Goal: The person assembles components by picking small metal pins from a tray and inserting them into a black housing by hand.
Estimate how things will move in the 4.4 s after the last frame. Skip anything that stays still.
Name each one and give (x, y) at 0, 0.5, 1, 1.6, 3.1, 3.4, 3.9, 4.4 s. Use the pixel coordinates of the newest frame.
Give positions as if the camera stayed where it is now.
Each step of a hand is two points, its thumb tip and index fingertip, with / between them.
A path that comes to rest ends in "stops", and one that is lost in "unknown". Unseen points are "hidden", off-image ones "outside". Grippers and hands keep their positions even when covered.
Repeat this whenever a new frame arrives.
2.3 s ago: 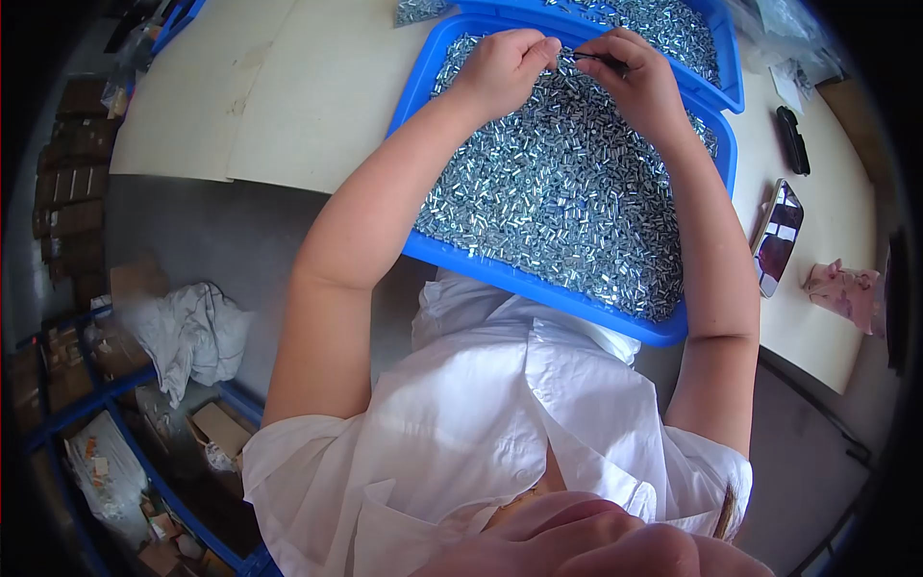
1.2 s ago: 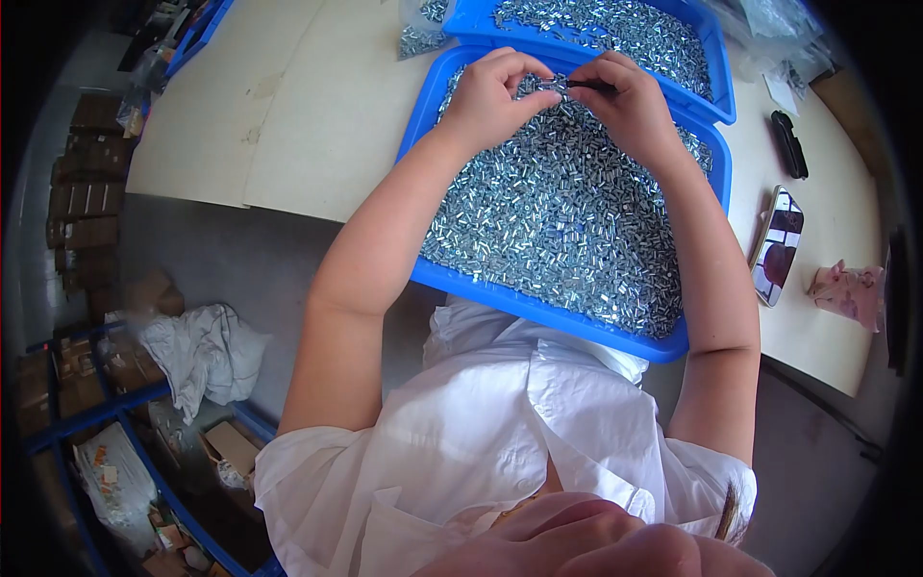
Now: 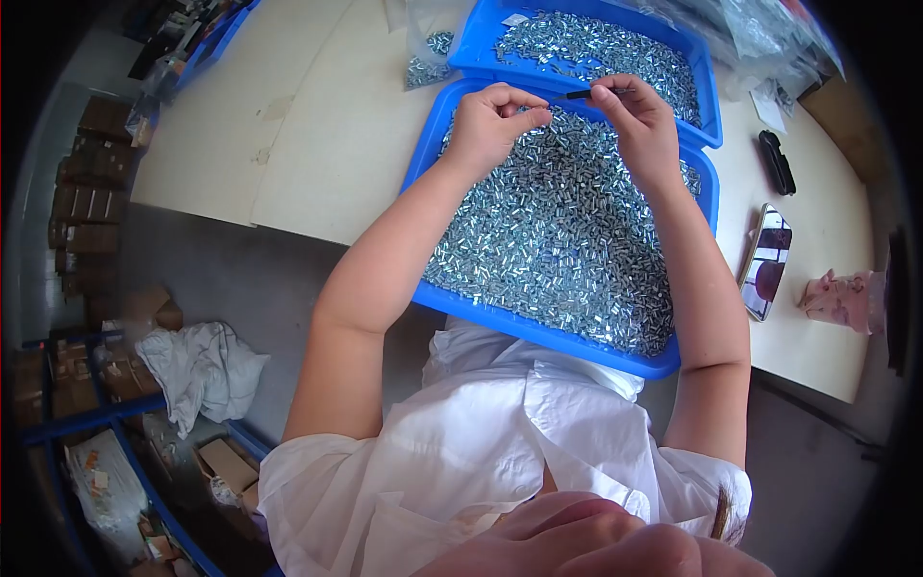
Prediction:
thin black rod-shaped piece: (586, 94) (575, 113) (586, 117) (573, 114) (572, 115) (577, 101) (580, 110) (583, 117)
left hand: (550, 120)/(543, 109) (548, 121)/(543, 108) (553, 129)/(548, 119) (547, 127)/(545, 116) (553, 126)/(548, 117) (537, 100)/(542, 96) (533, 107)/(537, 106) (548, 131)/(543, 109)
right hand: (590, 91)/(588, 89) (577, 100)/(584, 128) (575, 115)/(575, 115) (580, 97)/(583, 122) (577, 104)/(589, 130) (581, 106)/(588, 113) (573, 112)/(578, 110) (573, 121)/(580, 118)

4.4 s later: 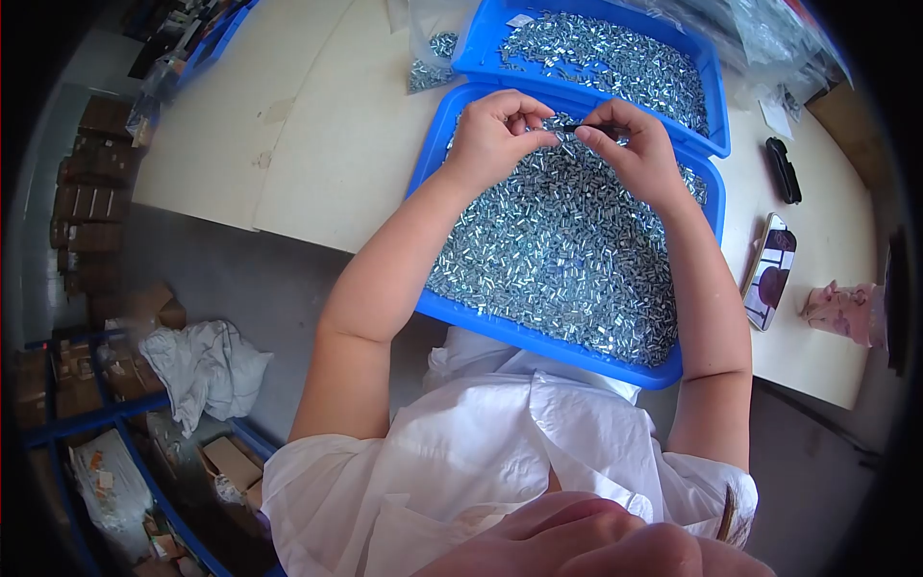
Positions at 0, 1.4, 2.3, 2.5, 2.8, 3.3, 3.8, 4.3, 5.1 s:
thin black rod-shaped piece: (591, 128) (572, 129) (588, 130) (600, 131) (589, 110) (583, 120) stops
left hand: (555, 142)/(550, 118) (557, 142)/(550, 120) (551, 127)/(545, 125) (552, 126)/(548, 131) (554, 121)/(554, 117) (555, 131)/(552, 121) stops
right hand: (581, 133)/(587, 129) (580, 118)/(586, 144) (580, 136)/(582, 129) (586, 129)/(589, 119) (597, 107)/(596, 99) (590, 114)/(594, 125) (592, 107)/(590, 130) (585, 119)/(581, 129) (589, 101)/(585, 135)

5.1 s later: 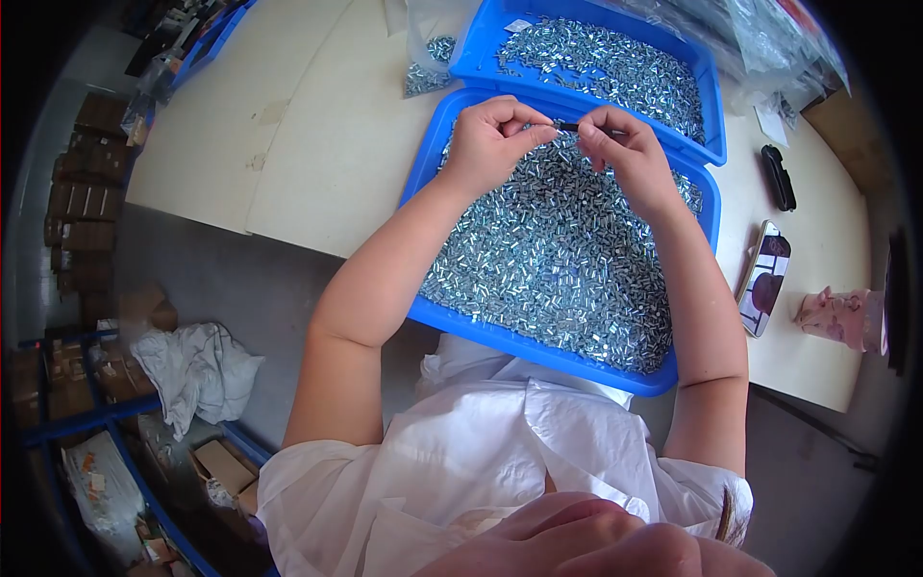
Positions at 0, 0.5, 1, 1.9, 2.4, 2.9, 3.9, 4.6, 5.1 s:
small silver metal pin: hidden hidden hidden hidden (536, 117) (551, 126) (554, 134) (555, 138) (557, 128)
left hand: (551, 137)/(548, 128) (556, 135)/(550, 137) (553, 130)/(547, 130) (536, 111)/(543, 120) (525, 110)/(536, 113) (547, 133)/(551, 121) (549, 143)/(544, 134) (548, 146)/(549, 123) (549, 131)/(547, 115)
right hand: (589, 109)/(583, 143) (584, 119)/(581, 148) (580, 131)/(578, 130) (581, 131)/(579, 129) (580, 131)/(580, 129) (579, 133)/(578, 130) (579, 134)/(585, 150) (580, 128)/(585, 150) (578, 123)/(577, 157)

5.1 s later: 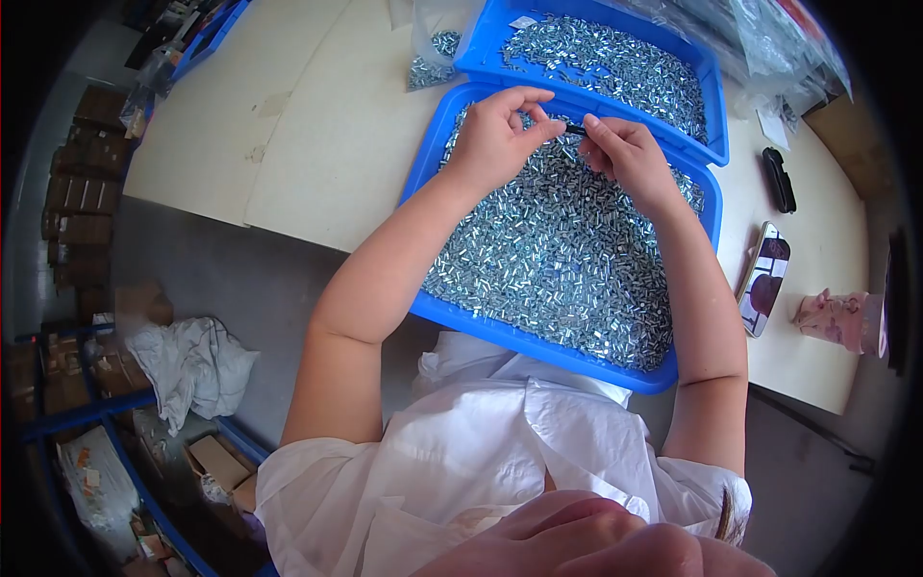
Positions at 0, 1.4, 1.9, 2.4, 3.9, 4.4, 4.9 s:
thin black rod-shaped piece: (577, 130) (573, 136) (574, 134) (594, 137) (591, 118) (587, 115) (584, 125)
left hand: (555, 126)/(553, 111) (558, 134)/(549, 132) (561, 139)/(554, 135) (562, 132)/(551, 144) (558, 131)/(552, 125) (556, 133)/(550, 125) (559, 139)/(548, 133)
right hand: (584, 120)/(582, 153) (573, 146)/(576, 145) (575, 140)/(575, 142) (578, 146)/(580, 132) (600, 111)/(598, 104) (607, 110)/(600, 102) (594, 113)/(601, 134)

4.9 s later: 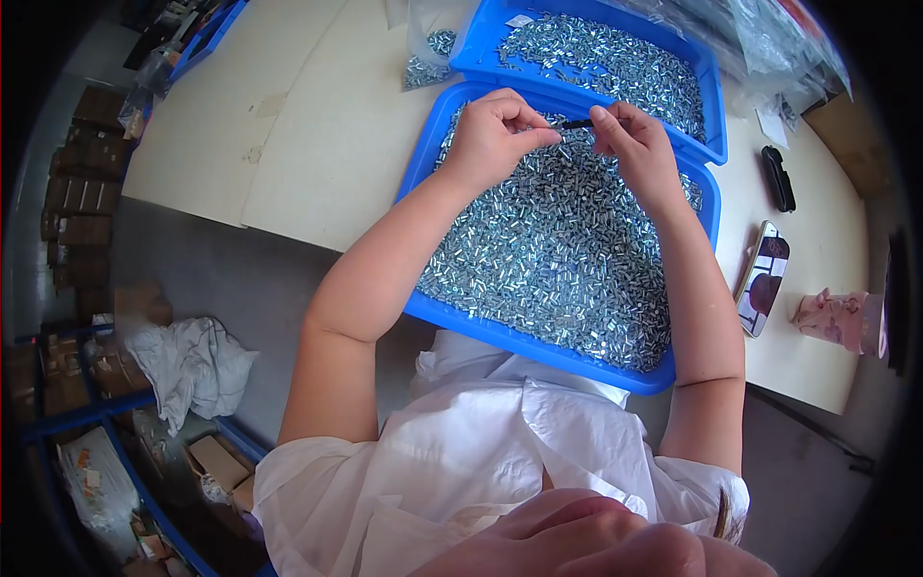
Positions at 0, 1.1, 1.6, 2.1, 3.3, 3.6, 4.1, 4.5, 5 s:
thin black rod-shaped piece: (580, 124) (578, 134) (584, 122) (575, 138) (579, 139) (592, 106) (581, 112) stops
small silver metal pin: hidden hidden hidden (547, 139) (562, 128) (543, 100) (551, 108) stops
left hand: (554, 138)/(544, 132) (557, 147)/(546, 137) (540, 111)/(533, 105) (479, 79)/(553, 69) (553, 126)/(558, 133) (534, 103)/(539, 105) (537, 105)/(543, 107) (546, 112)/(548, 107) (543, 111)/(542, 109)
right hand: (590, 111)/(597, 133) (584, 118)/(586, 142) (583, 122)/(587, 124) (557, 146)/(565, 142) (570, 143)/(571, 128) (600, 115)/(599, 98) (591, 120)/(588, 108) (586, 113)/(587, 121) (589, 108)/(582, 129)

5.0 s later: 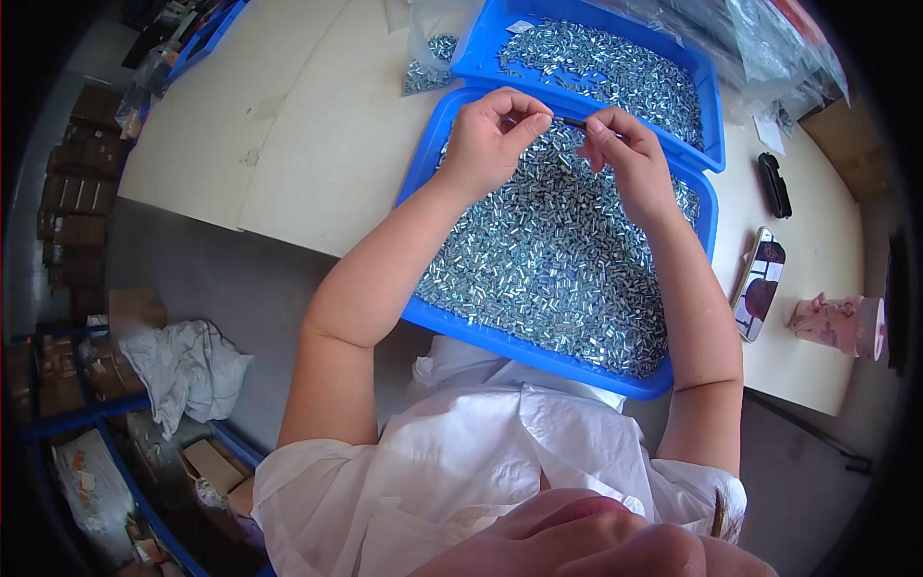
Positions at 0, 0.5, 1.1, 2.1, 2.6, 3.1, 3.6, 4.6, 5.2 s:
thin black rod-shaped piece: (580, 124) (587, 143) (589, 116) (574, 124) (575, 125) (575, 129) stops
right hand: (592, 117)/(584, 137) (577, 148)/(582, 136) (599, 120)/(597, 110) (584, 129)/(582, 147) (596, 117)/(588, 137) (587, 118)/(585, 143) (581, 135)/(583, 142) (578, 131)/(577, 154) (573, 138)/(578, 145)

